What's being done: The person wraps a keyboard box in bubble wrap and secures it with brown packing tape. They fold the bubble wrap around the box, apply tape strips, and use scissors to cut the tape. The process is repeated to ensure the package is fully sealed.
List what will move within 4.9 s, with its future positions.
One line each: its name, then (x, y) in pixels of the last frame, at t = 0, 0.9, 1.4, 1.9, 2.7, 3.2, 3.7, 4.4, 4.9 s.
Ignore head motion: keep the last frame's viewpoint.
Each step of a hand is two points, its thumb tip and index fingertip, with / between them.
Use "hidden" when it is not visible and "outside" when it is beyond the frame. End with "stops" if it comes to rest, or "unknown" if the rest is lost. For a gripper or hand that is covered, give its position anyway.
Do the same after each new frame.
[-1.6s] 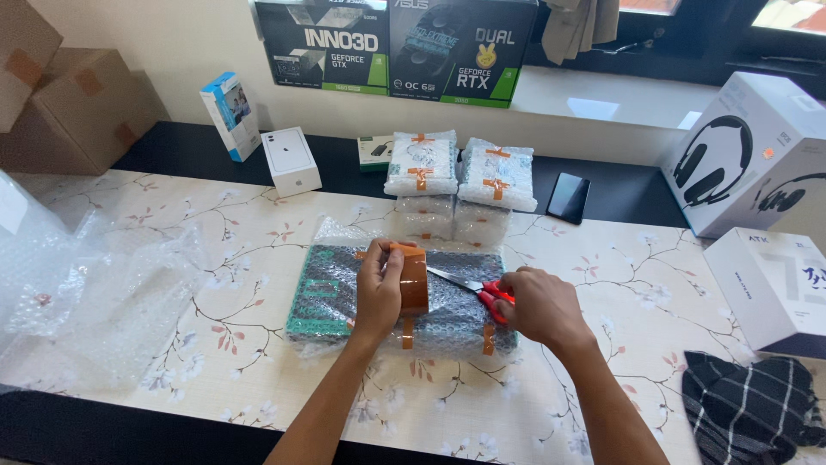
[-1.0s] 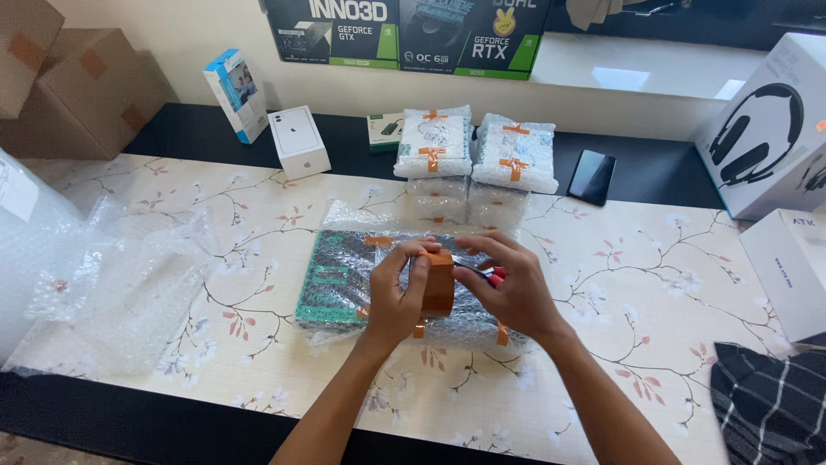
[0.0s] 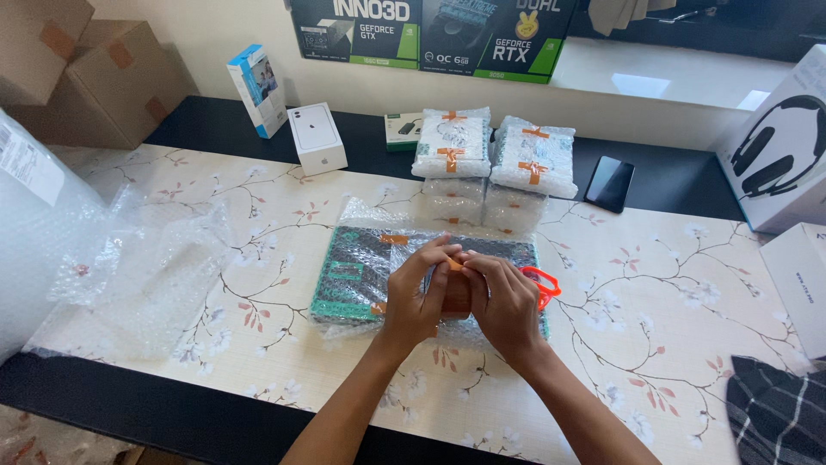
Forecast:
red-handled scissors: (532, 282) (508, 278) (541, 260) (523, 278) (513, 279) (520, 279) (518, 272) (510, 262) (532, 234)
short brown tape strip: hidden hidden hidden hidden hidden hidden hidden (455, 255) (423, 234)
left hand: (446, 261)/(455, 261) (439, 261)/(448, 252) (440, 265)/(442, 251) (448, 286)/(446, 251) (454, 300)/(452, 265) (457, 305)/(456, 265) (452, 302)/(449, 254) (450, 290)/(449, 260) (449, 292)/(444, 268)
right hand: (464, 266)/(462, 265) (535, 297)/(537, 285) (564, 281)/(556, 257) (554, 307)/(534, 270) (546, 303)/(523, 267) (553, 300)/(533, 272) (546, 285)/(525, 261) (533, 292)/(530, 247) (567, 266)/(566, 223)

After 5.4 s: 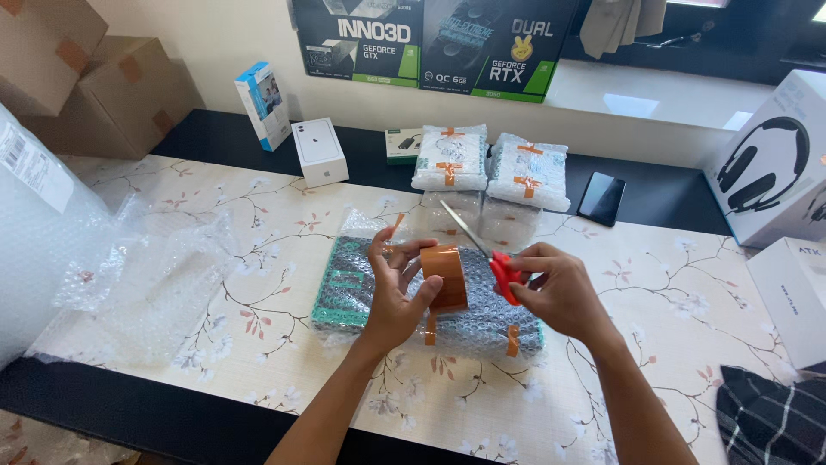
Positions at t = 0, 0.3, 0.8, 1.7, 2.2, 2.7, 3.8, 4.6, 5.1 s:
brown packing tape roll: (444, 279) (447, 280) (460, 276) (594, 285) (601, 285) stops
red-handled scissors: (488, 256) (470, 269) (480, 261) (604, 279) (613, 281) stops
short brown tape strip: (398, 222) (392, 227) (405, 231) (529, 312) (537, 328) (533, 325) (345, 318) (337, 316) (338, 316)
left hand: (443, 284)/(393, 232) (438, 282)/(385, 237) (452, 296)/(401, 241) (483, 311)/(516, 309) (512, 342)/(524, 332) (515, 329)/(523, 319) (343, 333)/(335, 327) (339, 320)/(334, 319) (348, 333)/(337, 313)
right hand: (510, 290)/(503, 263) (491, 308)/(471, 268) (459, 294)/(481, 270) (582, 271)/(591, 261) (528, 335)/(522, 329) (528, 328)/(530, 326) (350, 321)/(348, 312) (350, 315)/(346, 279) (354, 311)/(349, 278)

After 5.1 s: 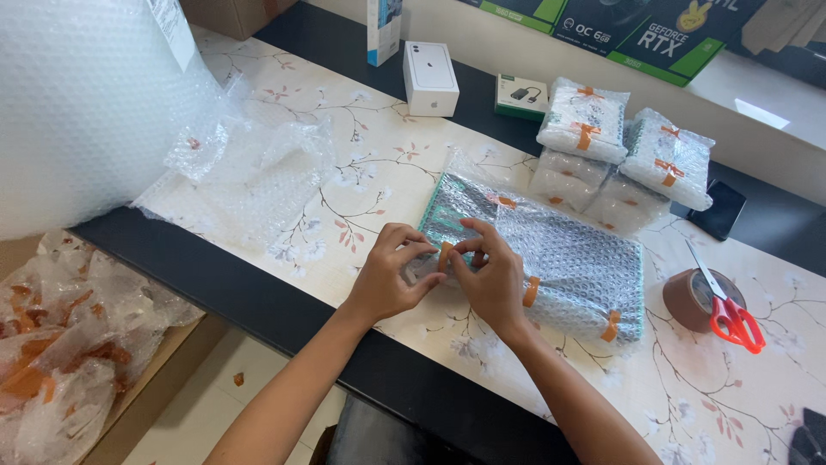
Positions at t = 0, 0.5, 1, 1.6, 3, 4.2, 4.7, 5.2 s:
brown packing tape roll: (702, 301) (702, 301) (702, 301) (704, 302) (657, 323) (675, 368) (687, 366) (693, 368)
red-handled scissors: (721, 298) (721, 298) (721, 298) (726, 300) (694, 316) stops
left hand: (446, 275)/(438, 252) (440, 266)/(444, 253) (468, 270)/(468, 240) (674, 360)/(694, 343) (684, 374)/(708, 317) (712, 354)/(717, 350) (721, 356)/(719, 355) (721, 358)/(721, 357)
right hand: (455, 255)/(461, 221) (454, 249)/(459, 225) (709, 289)/(726, 279) (707, 310)/(749, 296) (722, 358)/(726, 310) (734, 354)/(717, 356) (740, 368)/(725, 366) (744, 368)/(731, 366)

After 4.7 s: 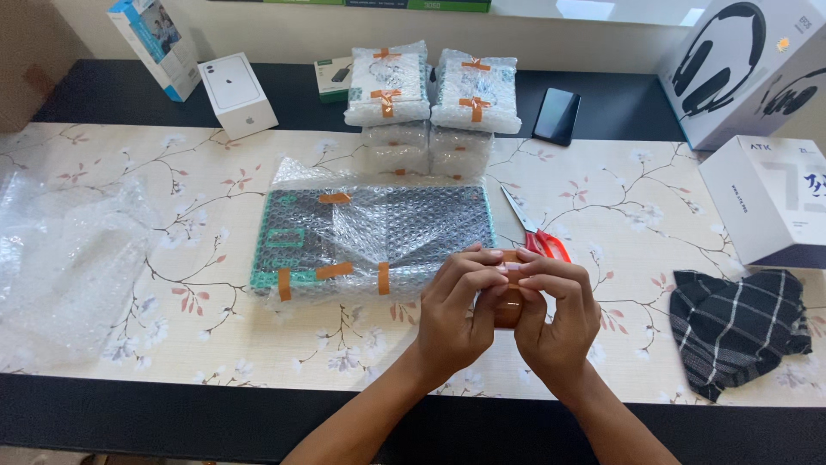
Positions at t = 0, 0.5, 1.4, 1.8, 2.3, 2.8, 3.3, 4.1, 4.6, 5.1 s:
brown packing tape roll: (507, 292) (515, 291) (422, 254) (461, 303) (470, 327) (485, 330) (489, 334) stops
red-handled scissors: (533, 232) (533, 232) (540, 243) (573, 219) (567, 307) (563, 308) (552, 314) (549, 313) (554, 313) (553, 301)
left hand: (505, 280)/(507, 279) (511, 280)/(513, 278) (404, 216)/(408, 219) (457, 258)/(459, 264) (482, 299)/(481, 292) (494, 336)/(491, 293) (499, 341)/(495, 296) (496, 348)/(497, 297) (492, 348)/(495, 299) (497, 350)/(500, 288)
right hand: (526, 282)/(525, 283) (528, 282)/(526, 281) (547, 266)/(561, 261) (583, 256)/(586, 228) (609, 338)/(576, 298) (603, 337)/(573, 301) (594, 342)/(565, 306) (589, 345)/(561, 307) (590, 347)/(568, 316) (585, 331)/(568, 290)

